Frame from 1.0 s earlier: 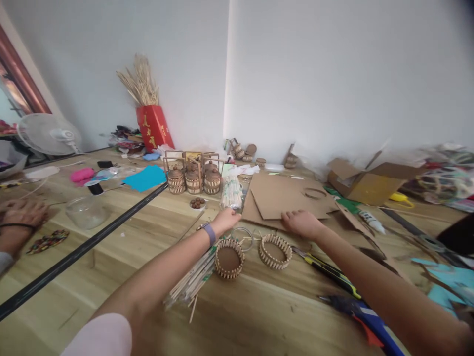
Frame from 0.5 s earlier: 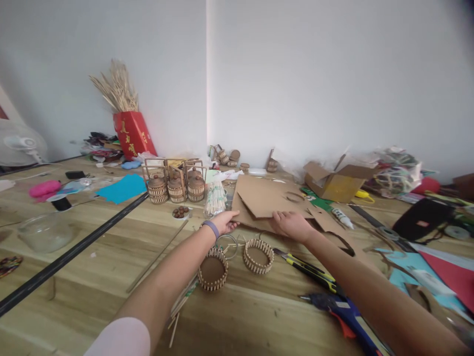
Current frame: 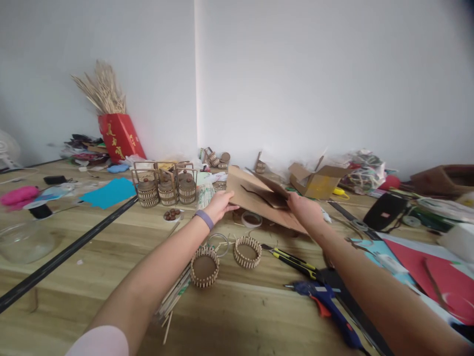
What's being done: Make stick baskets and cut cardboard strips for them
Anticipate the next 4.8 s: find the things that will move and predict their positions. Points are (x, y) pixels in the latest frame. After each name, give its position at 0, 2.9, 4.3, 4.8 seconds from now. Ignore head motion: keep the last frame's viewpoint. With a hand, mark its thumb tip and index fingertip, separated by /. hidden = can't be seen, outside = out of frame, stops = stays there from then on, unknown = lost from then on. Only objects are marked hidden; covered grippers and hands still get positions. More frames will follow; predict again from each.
large cardboard sheet: hidden (268, 203) (307, 228) (281, 242)
round stick basket: (204, 267) hidden (208, 223) (166, 244)
round stick basket: (247, 252) hidden (230, 225) (189, 237)

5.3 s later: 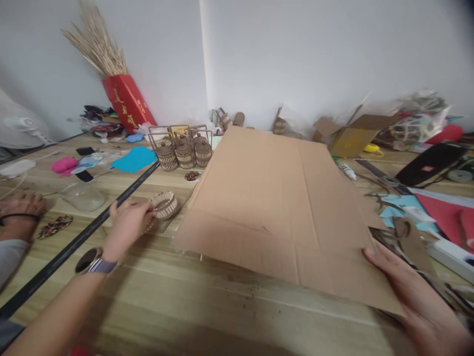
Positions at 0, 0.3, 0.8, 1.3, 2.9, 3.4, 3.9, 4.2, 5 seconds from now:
large cardboard sheet: (273, 206) (255, 228) (251, 239) (262, 217) stops
round stick basket: (147, 220) (137, 236) (129, 236) stops
round stick basket: (164, 205) (156, 219) stops
long cardboard strip: hidden hidden hidden hidden hidden (264, 296) (270, 299) (270, 299) (272, 287)
blue hot glue gun: (343, 242) (343, 242) (343, 242) (343, 242) (343, 242) (343, 242) (343, 242) (345, 233) (356, 233)
left hand: (154, 206)/(155, 213) (148, 226)/(148, 227) (229, 313)/(238, 280) (240, 331)/(252, 289) (233, 316)/(247, 288) (198, 311)/(200, 279) (194, 299)/(196, 266) (198, 299)/(201, 265) (218, 291)/(223, 277)
right hand: (356, 246)/(342, 232) (339, 260)/(325, 243) (335, 283)/(328, 272) (406, 352)/(397, 340) unknown

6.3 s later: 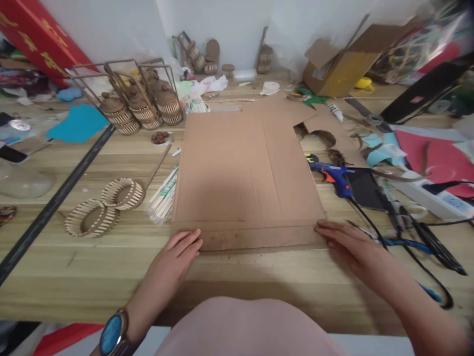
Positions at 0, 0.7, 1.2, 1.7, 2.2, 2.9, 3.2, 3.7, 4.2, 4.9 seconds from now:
long cardboard strip: (259, 238) (260, 237) (260, 238) (260, 238) (261, 237) (261, 237) (261, 236) (259, 235) (262, 234) (272, 233)
left hand: (195, 251)/(203, 243) (193, 250)/(203, 242) (190, 251)/(203, 243) (192, 251)/(204, 242) (191, 250)/(206, 241) (188, 250)/(207, 240) (182, 252)/(212, 239) (220, 242)/(242, 247) (249, 235)/(292, 240) (254, 235)/(295, 239)
right hand: (331, 241)/(313, 231) (331, 239)/(316, 230) (333, 238)/(317, 231) (334, 239)/(319, 231) (330, 241)/(318, 231) (329, 238)/(315, 227) (329, 237)/(313, 225) (331, 238)/(312, 228) (332, 237)/(311, 227) (324, 227)/(310, 223)

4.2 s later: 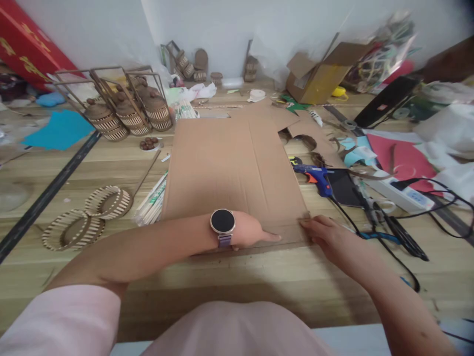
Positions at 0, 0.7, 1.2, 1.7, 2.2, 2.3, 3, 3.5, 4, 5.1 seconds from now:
long cardboard strip: (252, 236) (261, 234) (261, 237) (261, 237) (261, 237) (261, 237) (261, 237) (252, 237) stops
black and clear pen: hidden hidden hidden (379, 213) (374, 217) (374, 217) outside (312, 253) stops
left hand: (239, 238)/(280, 239) (244, 237)/(283, 239) (244, 237)/(283, 238) (243, 239)/(283, 238) (247, 237)/(284, 238) (247, 237)/(284, 238) (244, 236)/(284, 238) (248, 234)/(272, 238) (242, 239)/(264, 236) (234, 240)/(279, 239)
right hand: (317, 235)/(298, 227) (309, 225)/(296, 222) unknown

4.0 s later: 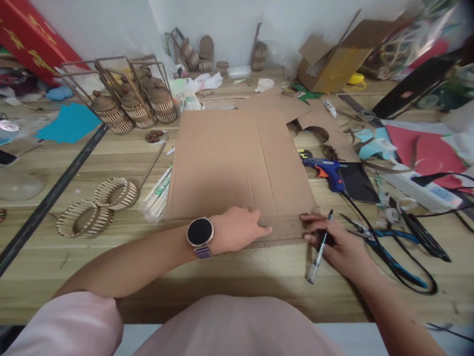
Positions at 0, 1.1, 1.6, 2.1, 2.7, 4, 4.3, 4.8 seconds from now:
black and clear pen: (320, 248) (322, 248) (322, 249) (323, 248) hidden (393, 258) (413, 278) (313, 265)
left hand: (247, 233)/(270, 230) (239, 233)/(285, 234) (255, 226)/(281, 241) (252, 224)/(278, 241) (238, 224)/(282, 243) (241, 226)/(301, 241) (243, 226)/(302, 242) (238, 229)/(298, 242)

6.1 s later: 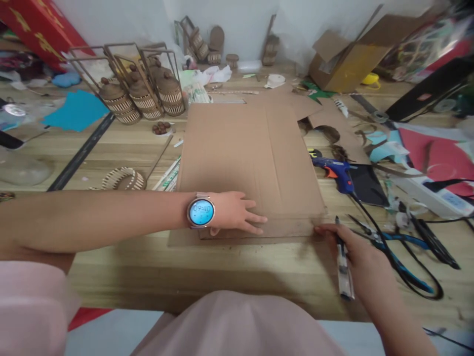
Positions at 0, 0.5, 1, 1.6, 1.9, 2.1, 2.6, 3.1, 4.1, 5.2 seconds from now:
long cardboard strip: (263, 226) (257, 226) (257, 227) (256, 227) (256, 227) (255, 227) (245, 228) stops
black and clear pen: (342, 259) (322, 248) (319, 250) (319, 251) (319, 251) (319, 251) (282, 263) (243, 258) (285, 252) (302, 254)
left hand: (214, 225)/(259, 240) (202, 232)/(246, 233) (207, 238)/(247, 230) (206, 238)/(246, 233) (204, 230)/(246, 231) (204, 225)/(245, 233) (205, 223)/(241, 239) (208, 220)/(242, 238) unknown
right hand: (326, 236)/(318, 232) (311, 235)/(308, 228) (310, 237)/(303, 226) (309, 237)/(303, 227) (309, 237)/(302, 226) (309, 237)/(303, 227) (240, 245)/(237, 247) (212, 245)/(210, 248) (262, 234)/(258, 231) (268, 233)/(260, 226)

